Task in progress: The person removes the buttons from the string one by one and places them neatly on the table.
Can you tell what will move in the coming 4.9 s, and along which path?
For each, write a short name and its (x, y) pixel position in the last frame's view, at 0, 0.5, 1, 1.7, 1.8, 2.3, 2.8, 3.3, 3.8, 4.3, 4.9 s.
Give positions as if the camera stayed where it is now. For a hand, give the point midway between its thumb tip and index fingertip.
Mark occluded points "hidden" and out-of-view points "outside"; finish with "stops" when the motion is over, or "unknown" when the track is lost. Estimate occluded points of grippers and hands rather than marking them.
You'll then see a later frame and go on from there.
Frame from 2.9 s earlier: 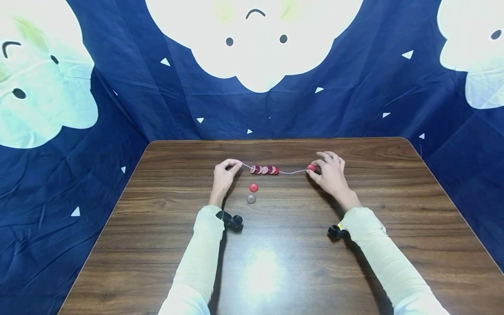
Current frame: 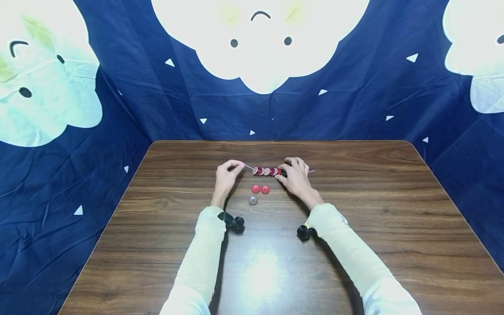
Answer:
red button: (280, 171) (284, 171) (291, 172) (301, 170) (303, 170) (310, 169) (316, 169) (320, 170) (318, 165) (299, 170) (280, 180)
right hand: (271, 172) (277, 172) (283, 173) (294, 171) (296, 171) (304, 170) (310, 171) (314, 171) (312, 167) (293, 172) (273, 181)

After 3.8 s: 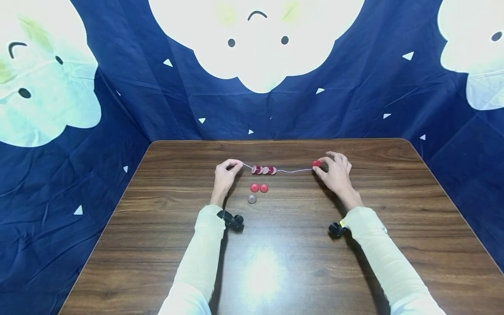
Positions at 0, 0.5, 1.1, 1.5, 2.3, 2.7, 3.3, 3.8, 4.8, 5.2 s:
red button: (317, 164) (297, 169) (278, 178) (268, 189) (262, 198) stops
pale pink button: (273, 171) (273, 171) (273, 171) (273, 171) (273, 171) (273, 171) (273, 171) (274, 171) (283, 172) (287, 172)
right hand: (311, 166) (291, 170) (271, 180) (261, 191) (255, 199) (257, 194) (269, 173) (266, 170) (276, 172) (281, 172)

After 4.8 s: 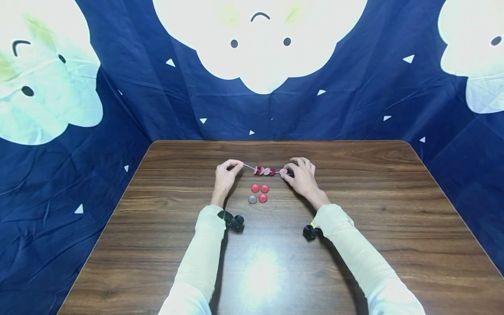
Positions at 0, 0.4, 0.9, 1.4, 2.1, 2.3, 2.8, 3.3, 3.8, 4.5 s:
pale pink button: (283, 172) (288, 172) (294, 171) (300, 171) (310, 170) (313, 170) (318, 170) (312, 168) (293, 173) (274, 187)
right hand: (277, 172) (282, 172) (287, 172) (294, 171) (304, 171) (307, 170) (312, 170) (306, 169) (287, 174) (268, 187)

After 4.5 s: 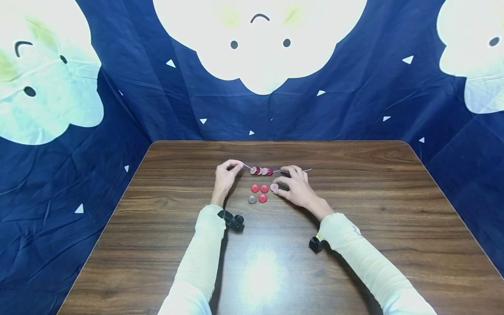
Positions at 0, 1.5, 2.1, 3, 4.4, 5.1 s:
dark magenta button: (270, 171) (271, 171) (276, 171) (288, 172) (306, 171) (315, 170)
right hand: (268, 187) (261, 172) (268, 173) (280, 173) (299, 172) (308, 171)

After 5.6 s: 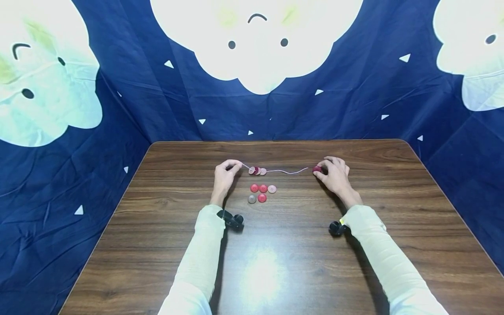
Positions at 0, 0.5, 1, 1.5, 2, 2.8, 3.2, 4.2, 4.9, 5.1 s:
thin string with buttons: (272, 171) (272, 171) (271, 171) (271, 171) (271, 171) (271, 171) (270, 171) (268, 172) (259, 173) (260, 172)
dark magenta button: (317, 169) (309, 170) (293, 174) (279, 187) (272, 198) stops
right hand: (311, 170) (302, 171) (286, 176) (272, 188) (264, 198) (264, 199) (264, 194) (259, 172) stops

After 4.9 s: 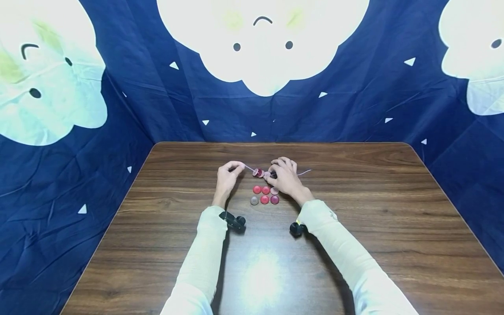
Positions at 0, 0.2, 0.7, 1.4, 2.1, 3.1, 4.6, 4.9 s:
thin string with buttons: (262, 174) (263, 173) (267, 173) (271, 173) stops
pale pink button: (267, 175) (268, 174) (276, 173) (285, 173) (298, 172) (314, 171) (296, 185) (286, 190)
right hand: (261, 176) (263, 175) (270, 174) (281, 174) (294, 173) (309, 172) (289, 185) (280, 191)

